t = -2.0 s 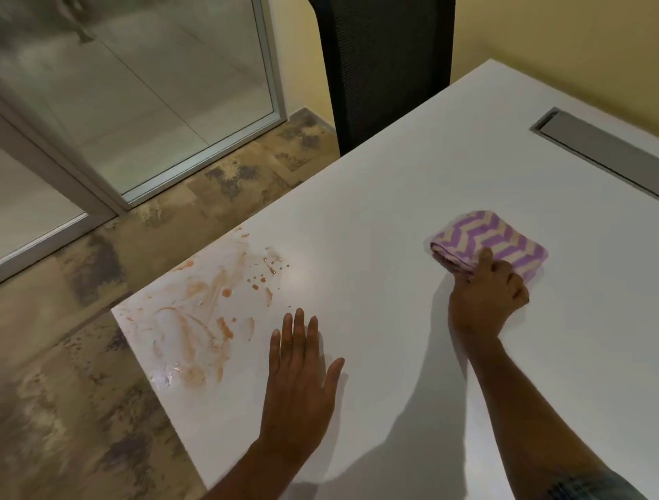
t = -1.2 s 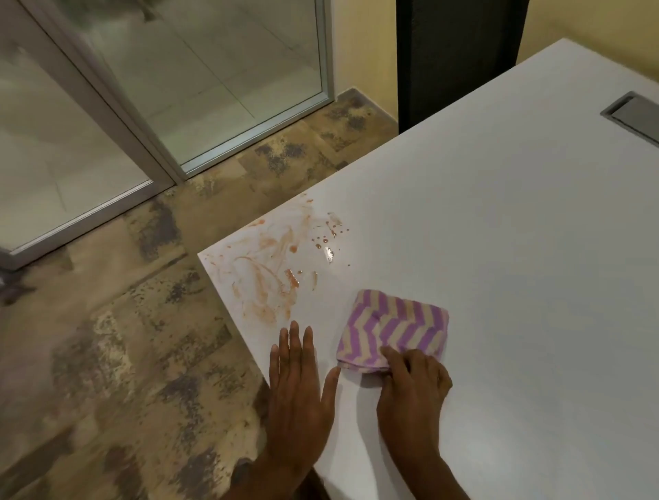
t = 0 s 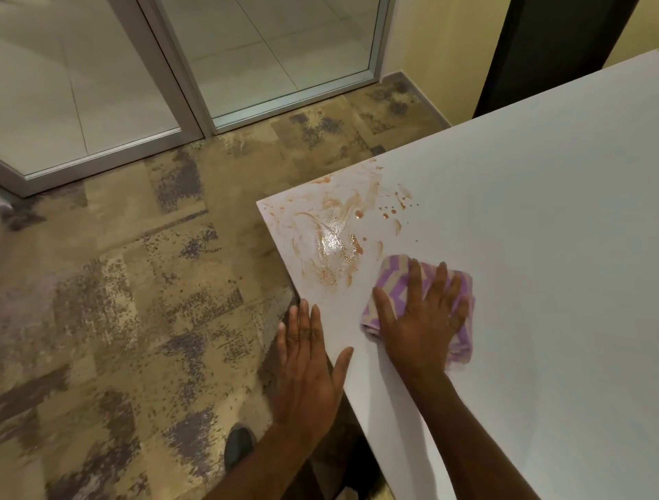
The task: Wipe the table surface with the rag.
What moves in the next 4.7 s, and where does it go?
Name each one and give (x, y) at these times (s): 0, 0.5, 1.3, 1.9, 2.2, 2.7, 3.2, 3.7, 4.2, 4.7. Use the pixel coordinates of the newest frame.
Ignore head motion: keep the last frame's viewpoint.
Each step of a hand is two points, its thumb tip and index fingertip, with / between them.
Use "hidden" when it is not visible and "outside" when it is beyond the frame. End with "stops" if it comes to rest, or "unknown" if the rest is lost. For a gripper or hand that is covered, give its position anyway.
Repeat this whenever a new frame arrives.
purple and white zigzag rag: (419, 307) (381, 288) (378, 273) (384, 252) (320, 259) (349, 271) (369, 242) (316, 221) (307, 236) (312, 239)
left hand: (347, 347)/(311, 309) (347, 347)/(294, 309) (343, 341)/(290, 296) (345, 340)/(288, 289) (345, 342)/(285, 289) (338, 328)/(284, 281) (347, 330)/(288, 274) (346, 327)/(281, 277) (296, 315)/(268, 276) (290, 312)/(258, 275)
right hand: (383, 290)/(421, 265) (332, 278)/(364, 247) (337, 273)/(365, 244) (366, 265)/(372, 238) (299, 285)/(293, 252) (334, 304)/(332, 266) (338, 260)/(353, 232) (290, 240)/(292, 219) (280, 260)/(276, 235) (279, 267)/(284, 239)

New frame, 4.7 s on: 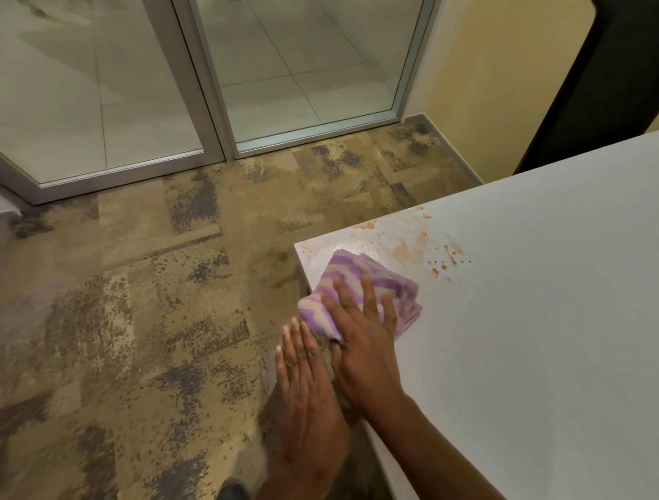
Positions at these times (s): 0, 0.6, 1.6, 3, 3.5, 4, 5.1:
purple and white zigzag rag: (360, 296) (378, 281) (437, 272) (465, 287) (479, 256) (439, 215) (459, 264)
left hand: (323, 376)/(293, 330) (374, 375)/(311, 324) (365, 339)/(342, 293) (383, 315)/(357, 280) (391, 312)/(366, 273) (388, 308)/(364, 273) (388, 303)/(363, 266)
right hand: (319, 325)/(325, 291) (354, 303)/(348, 275) (392, 272)/(412, 252) (428, 304)/(440, 272) (446, 272)/(457, 241) (398, 219)/(410, 203) (427, 291)/(438, 255)

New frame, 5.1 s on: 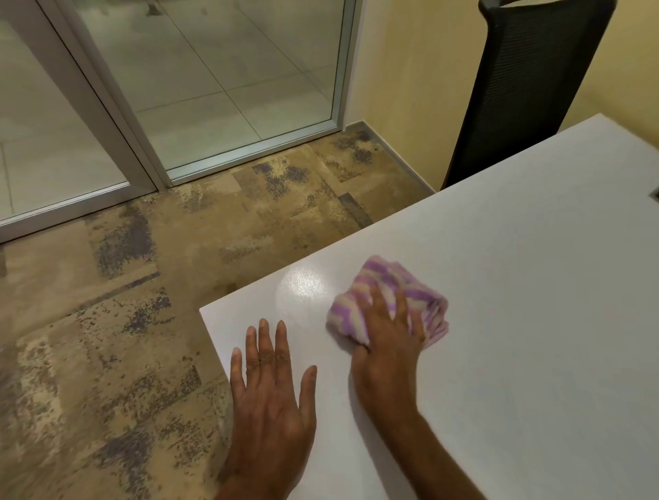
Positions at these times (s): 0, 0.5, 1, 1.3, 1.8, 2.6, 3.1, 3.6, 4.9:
purple and white zigzag rag: (388, 303) (396, 296) (320, 385) (376, 371) (274, 333) (343, 281) (316, 273) (291, 301) (347, 288)
left hand: (309, 368)/(280, 325) (294, 371)/(274, 329) (236, 364)/(217, 325) (232, 385)/(207, 339) (177, 373)/(145, 334) (194, 352)/(169, 308) (220, 353)/(208, 310) (221, 353)/(210, 313) (187, 367)/(189, 319)
right hand: (359, 338)/(365, 296) (348, 308)/(380, 282) (264, 415)/(275, 362) (338, 398)/(351, 362) (227, 358)/(239, 317) (315, 303)/(324, 268) (287, 294)/(291, 258) (262, 329)/(260, 291) (297, 299)/(321, 272)

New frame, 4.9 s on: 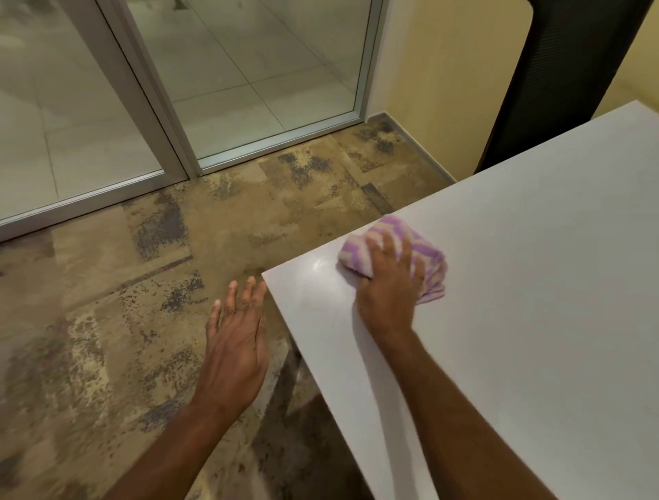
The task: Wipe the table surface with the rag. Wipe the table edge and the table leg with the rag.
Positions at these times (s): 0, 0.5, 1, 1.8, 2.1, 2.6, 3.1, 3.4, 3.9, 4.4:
purple and white zigzag rag: (394, 259) (376, 344) (383, 403) (386, 414) (366, 436) (335, 469) (337, 459) (341, 442) (325, 381) (285, 305)
left hand: (258, 319)/(258, 279) (231, 375)/(223, 335) (222, 424)/(222, 374) outside/(179, 454) (171, 470)/(170, 413) (153, 447)/(158, 389) (172, 429)/(172, 378) (198, 401)/(197, 356) (205, 373)/(203, 332) (209, 357)/(206, 319)
right hand: (348, 267)/(369, 244) (349, 380)/(359, 332) (346, 443)/(363, 388) (340, 435)/(367, 392) (327, 450)/(356, 408) (290, 474)/(330, 444) (294, 457)/(327, 438) (306, 424)/(326, 420) (298, 370)/(302, 358) (265, 314)/(262, 290)

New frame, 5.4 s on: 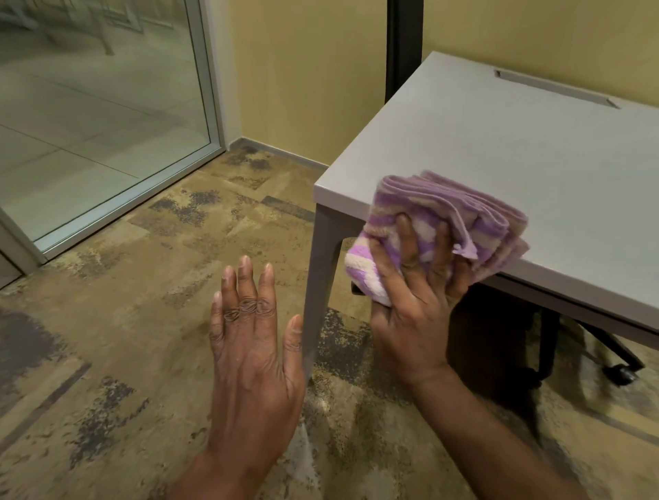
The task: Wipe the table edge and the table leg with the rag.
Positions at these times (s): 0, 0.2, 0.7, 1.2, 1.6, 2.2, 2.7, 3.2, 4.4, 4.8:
purple and white zigzag rag: (435, 235) (373, 212) (305, 182) (388, 145) (448, 114) (468, 59) (412, 57) (375, 95) (331, 161) (345, 135)
left hand: (292, 319)/(262, 264) (280, 313)/(253, 259) (253, 328)/(225, 271) (212, 265)/(181, 190) (175, 217)/(160, 138) (259, 157)/(253, 119) (252, 164)/(251, 140) (246, 178)/(256, 164) (258, 207)/(267, 196) (257, 203)/(267, 189)
right hand: (385, 279)/(384, 229) (332, 256)/(327, 204) (281, 230)/(266, 185) (366, 171)/(382, 130) (452, 105)/(466, 99) (462, 57)/(479, 59) (398, 56)/(425, 57) (370, 108)/(381, 90) (304, 199)/(309, 192) (336, 162)/(334, 151)

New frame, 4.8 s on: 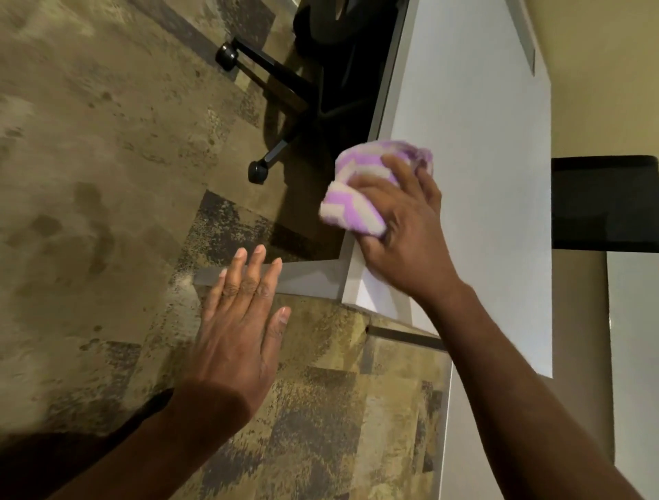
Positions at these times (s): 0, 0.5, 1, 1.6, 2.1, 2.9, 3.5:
purple and white zigzag rag: (376, 186) (363, 245) (357, 291) (358, 278) (382, 301) (378, 182) (362, 245)
left hand: (281, 307)/(275, 254) (277, 290)/(267, 241) (280, 292)/(269, 240) (282, 297)/(271, 247) (270, 286)/(258, 238) (289, 261)/(274, 204) (287, 283)/(276, 232)
right hand: (359, 228)/(353, 191) (337, 296)/(333, 273) (331, 342)/(328, 311) (322, 316)/(330, 287) (368, 342)/(371, 319) (358, 222)/(359, 181) (345, 298)/(329, 254)

